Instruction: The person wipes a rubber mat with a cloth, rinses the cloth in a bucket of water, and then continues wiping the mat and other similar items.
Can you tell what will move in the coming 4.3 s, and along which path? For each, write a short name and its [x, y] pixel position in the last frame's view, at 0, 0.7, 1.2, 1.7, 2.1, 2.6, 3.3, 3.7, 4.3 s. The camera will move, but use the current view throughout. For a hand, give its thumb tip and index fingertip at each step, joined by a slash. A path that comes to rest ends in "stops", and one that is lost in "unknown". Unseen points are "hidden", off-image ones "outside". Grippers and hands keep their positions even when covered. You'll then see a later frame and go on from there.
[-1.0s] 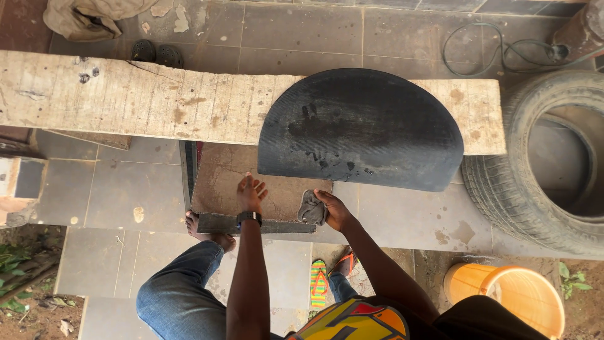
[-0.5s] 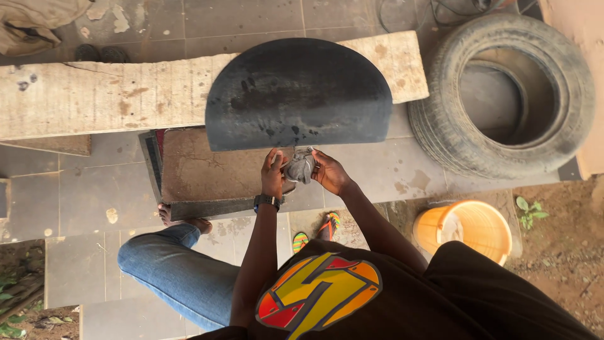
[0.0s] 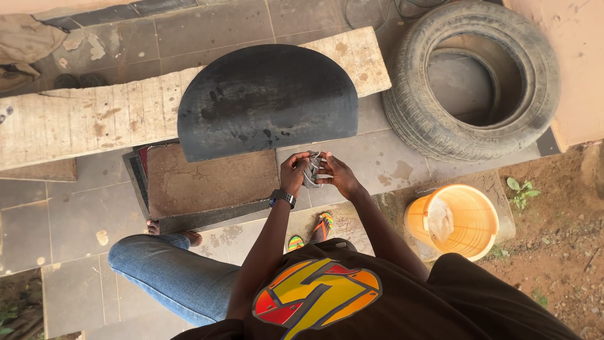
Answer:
small grey cloth: [313, 169] [337, 169] [366, 187] [410, 201] [421, 231] [420, 243] [416, 240] [401, 203] [361, 168]
orange plastic bucket: [453, 221] [453, 221] [453, 221] [453, 221] [453, 221] [465, 268] [462, 269] [449, 215] [409, 161]
left hand: [306, 160]/[307, 154] [331, 155]/[336, 155] [374, 186]/[371, 177] [424, 202]/[417, 192] [434, 234]/[429, 216] [438, 249]/[432, 225] [429, 242]/[420, 220] [415, 202]/[411, 192] [374, 161]/[368, 152]
right hand: [331, 153]/[318, 155] [400, 197]/[392, 194] [436, 231]/[428, 230] [461, 242]/[456, 243] [491, 275]/[498, 284] [476, 304]/[483, 310] [482, 316]/[484, 317] [478, 257]/[484, 255] [444, 188]/[450, 183]

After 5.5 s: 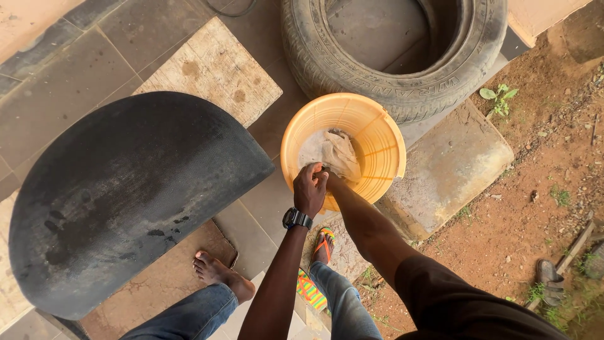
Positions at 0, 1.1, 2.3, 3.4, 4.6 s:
small grey cloth: [325, 170] [329, 176] [332, 166] [330, 152] [338, 138]
left hand: [325, 172]/[321, 163] [314, 152]/[318, 161] [322, 152]/[325, 166] [317, 140]/[329, 148] [333, 124]/[329, 122]
right hand: [307, 179]/[306, 170] [326, 163]/[323, 172] [331, 146]/[332, 155] [336, 146]/[334, 145] [350, 142]/[341, 142]

